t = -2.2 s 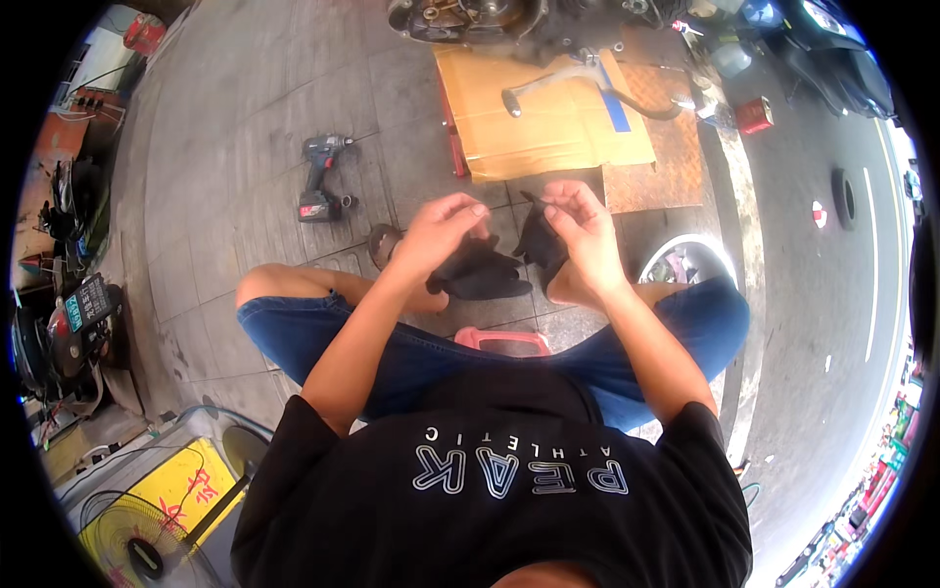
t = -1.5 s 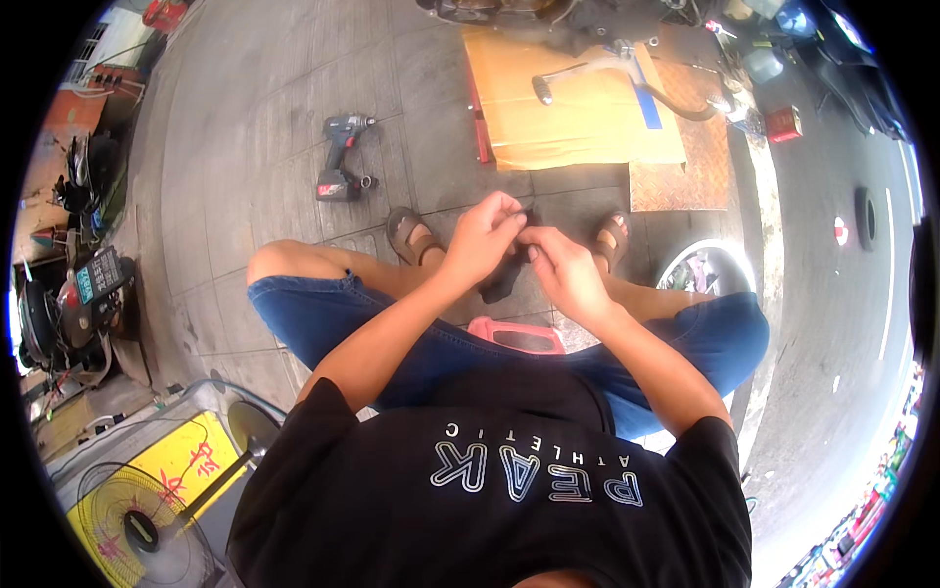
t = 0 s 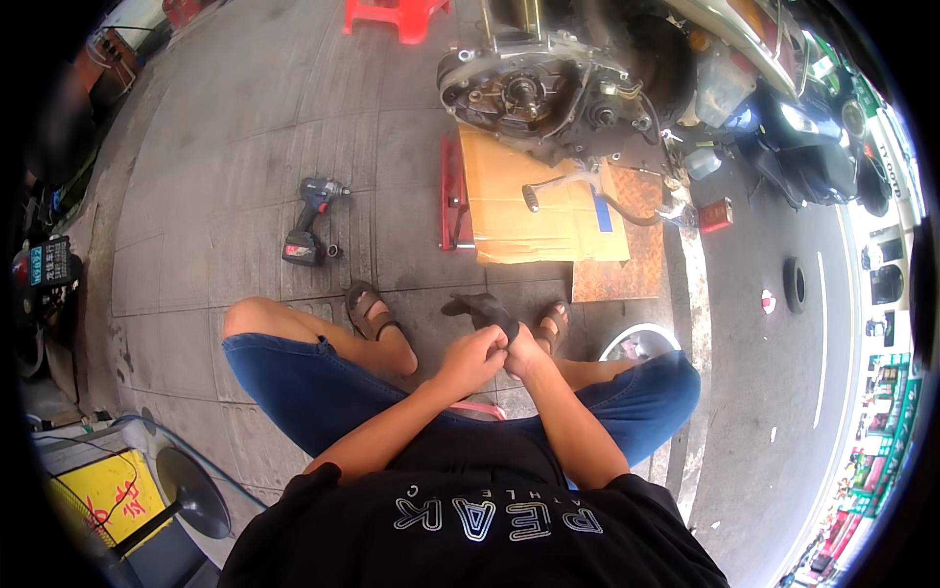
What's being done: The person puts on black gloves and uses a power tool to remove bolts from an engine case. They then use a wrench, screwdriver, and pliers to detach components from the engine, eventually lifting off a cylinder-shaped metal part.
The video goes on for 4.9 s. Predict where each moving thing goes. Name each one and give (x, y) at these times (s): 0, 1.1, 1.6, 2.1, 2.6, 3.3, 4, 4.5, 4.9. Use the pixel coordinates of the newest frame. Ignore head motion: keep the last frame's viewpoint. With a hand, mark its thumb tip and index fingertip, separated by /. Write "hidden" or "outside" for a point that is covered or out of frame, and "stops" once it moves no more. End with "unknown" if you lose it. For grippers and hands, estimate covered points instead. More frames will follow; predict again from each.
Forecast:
left hand: (505, 353)/(500, 343) (505, 363)/(504, 359) (486, 338)/(483, 333) (366, 184)/(369, 193) (433, 249)/(451, 257) (470, 310)/(473, 299) (442, 285)/(453, 285) (424, 292)/(441, 292) (443, 282)/(451, 265)
right hand: (491, 314)/(482, 321) (485, 288)/(462, 298) (464, 263)/(451, 269) (464, 299)/(468, 317) (454, 312)/(444, 321) (472, 306)/(460, 317) (459, 310)/(459, 307) (427, 349)/(427, 342) (435, 318)/(434, 304)

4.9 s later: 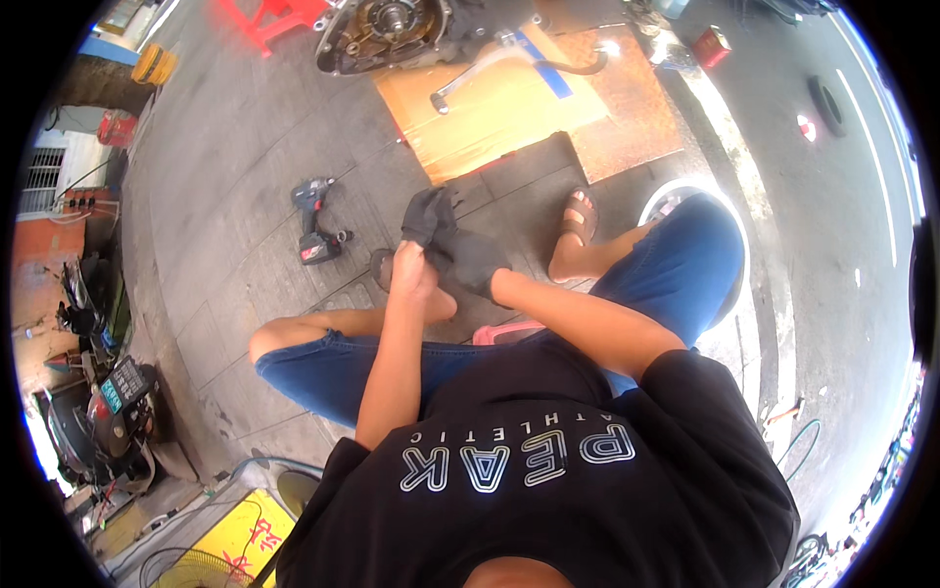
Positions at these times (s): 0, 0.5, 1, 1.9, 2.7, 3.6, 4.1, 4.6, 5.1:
left hand: (427, 218)/(431, 198) (441, 225)/(448, 209) (464, 204)/(476, 188) (347, 165)/(365, 140) (309, 93)/(315, 93) (268, 101)/(285, 92) (272, 78)/(289, 73) (269, 87)/(286, 75) (273, 78)/(289, 73)
right hand: (432, 256)/(432, 242) (430, 294)/(432, 284) (442, 278)/(441, 271) (382, 286)/(383, 280) (362, 60)/(396, 45) (390, 55)/(391, 35) (378, 49)/(390, 45) (384, 36)/(396, 30) (388, 37)/(403, 30)

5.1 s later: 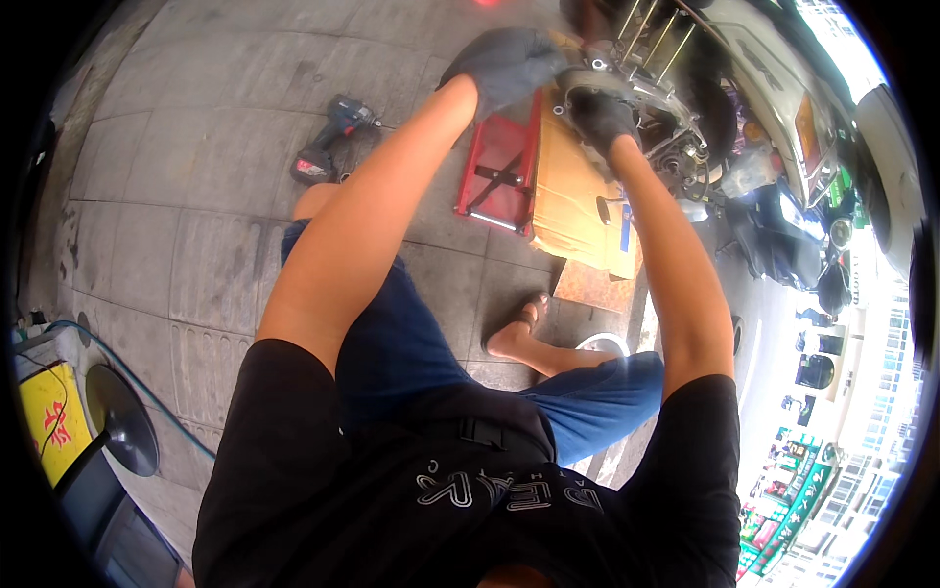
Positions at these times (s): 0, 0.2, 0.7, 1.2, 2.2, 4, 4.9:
left hand: (564, 62)/(561, 66) (558, 63)/(552, 66) (552, 74)/(541, 78) (514, 89)/(515, 82) (429, 143)/(426, 137) (627, 270)/(625, 261) (655, 325)/(647, 318)
right hand: (577, 100)/(581, 103) (572, 102)/(576, 95) (572, 121)/(574, 109) (695, 198)/(697, 183) (629, 206)/(632, 198) (680, 244)/(686, 213) (751, 315)/(753, 290)

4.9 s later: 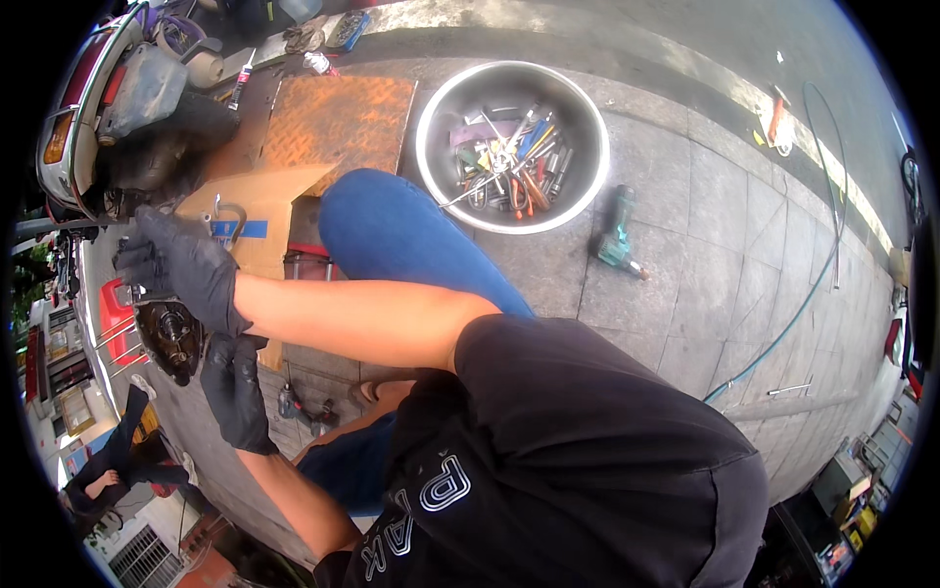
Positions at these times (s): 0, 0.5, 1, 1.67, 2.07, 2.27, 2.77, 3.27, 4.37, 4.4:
cordless impact wrench: (301, 412) (301, 412) (301, 412) (301, 412) (301, 412) (315, 412) (300, 420) (231, 498) (263, 459) (263, 461)
long chrome socket: hidden hidden hidden hidden hidden hidden hidden (190, 320) (207, 376) (212, 383)
left hand: (245, 349)/(250, 340) (237, 401)/(249, 393) (267, 421)/(275, 413) (248, 470)/(252, 463) (326, 416)/(329, 419) (320, 401)/(325, 407) (308, 411)/(303, 412) (218, 497)/(220, 480) (245, 454)/(252, 419) (245, 456)/(252, 420)
right hand: (143, 204)/(129, 237) (554, 134)/(541, 151) (550, 162)/(561, 167) (510, 114)/(510, 129) (512, 90)/(518, 102) (534, 88)/(544, 96) (390, 53)/(418, 59) (125, 276)/(152, 279) (164, 322)/(182, 343) (165, 327)/(183, 347)

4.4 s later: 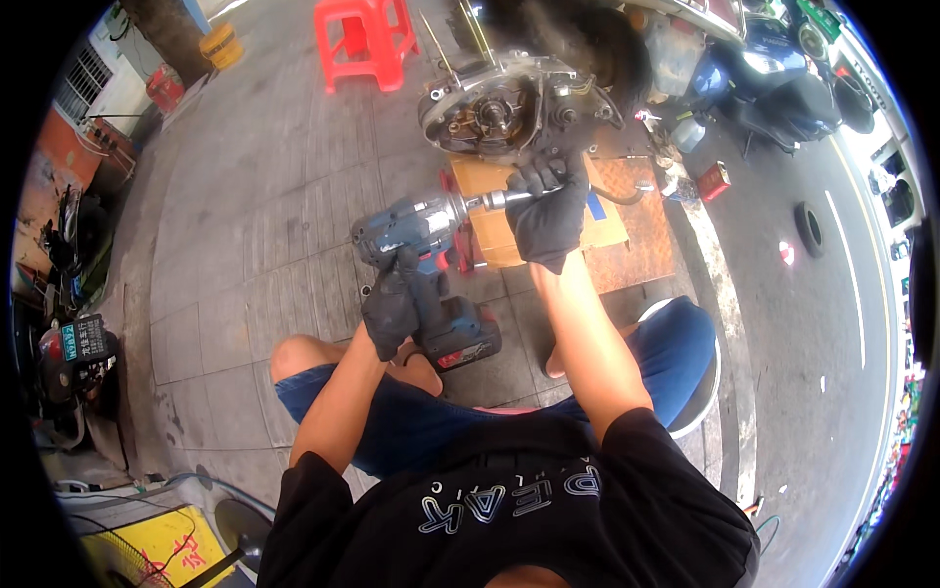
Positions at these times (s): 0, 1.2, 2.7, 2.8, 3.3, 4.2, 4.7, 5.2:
cordless impact wrench: (421, 279) (453, 247) (466, 260) (464, 259) (458, 248) (447, 254) (437, 254) (399, 271)
long chrome socket: (508, 198) (534, 173) (545, 166) (549, 166) (549, 166) (546, 168) (541, 170) (491, 186)
left hand: (405, 246)/(437, 241) (443, 204)/(470, 220) (461, 205)/(490, 223) (460, 201)/(490, 222) (455, 189)/(483, 212) (445, 192)/(476, 214) (437, 194)/(471, 211) (393, 218)/(426, 232)
right hand: (583, 147)/(567, 171) (578, 178)/(579, 167) stops

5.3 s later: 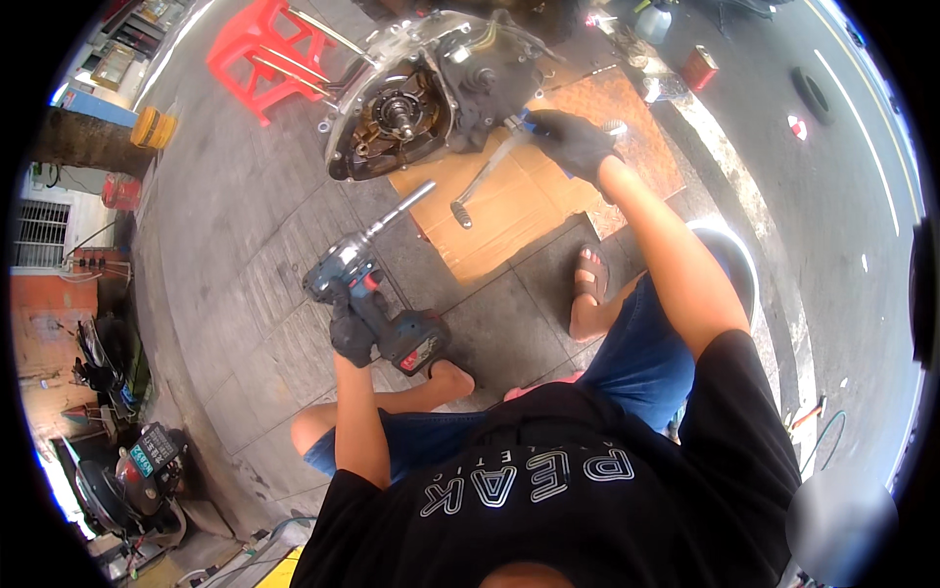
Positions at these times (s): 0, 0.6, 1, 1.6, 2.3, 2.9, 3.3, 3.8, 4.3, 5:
cordless impact wrench: (370, 306) (422, 307) (424, 303) (414, 307) stops
long chrome socket: (408, 203) (392, 267) (399, 248) (398, 251) stops
metal gear shift lever: (515, 138) (515, 138) (529, 140) (521, 138) (508, 151) (501, 149) (509, 150) (534, 135) (489, 132) (522, 141)
long orange-handled screwdriver: hidden hidden hidden hidden hidden hidden hidden hidden (660, 331) (730, 268)
left hand: (333, 282)/(368, 272) (393, 296)/(409, 286) (397, 285)/(414, 277) (424, 245)/(443, 232) (472, 185)/(495, 180) (475, 134)/(491, 127) (485, 146)/(505, 142) (427, 185)/(445, 184) (427, 193)/(439, 185) (462, 191)/(477, 188)
right hand: (541, 136)/(537, 119) (619, 108)/(615, 107) (552, 154)/(555, 128) (547, 141)/(552, 132) (516, 135)/(529, 119) (503, 128)/(522, 123) (525, 130)/(529, 118) (721, 312)/(721, 310) (663, 324)/(661, 330) (726, 302)/(721, 289)

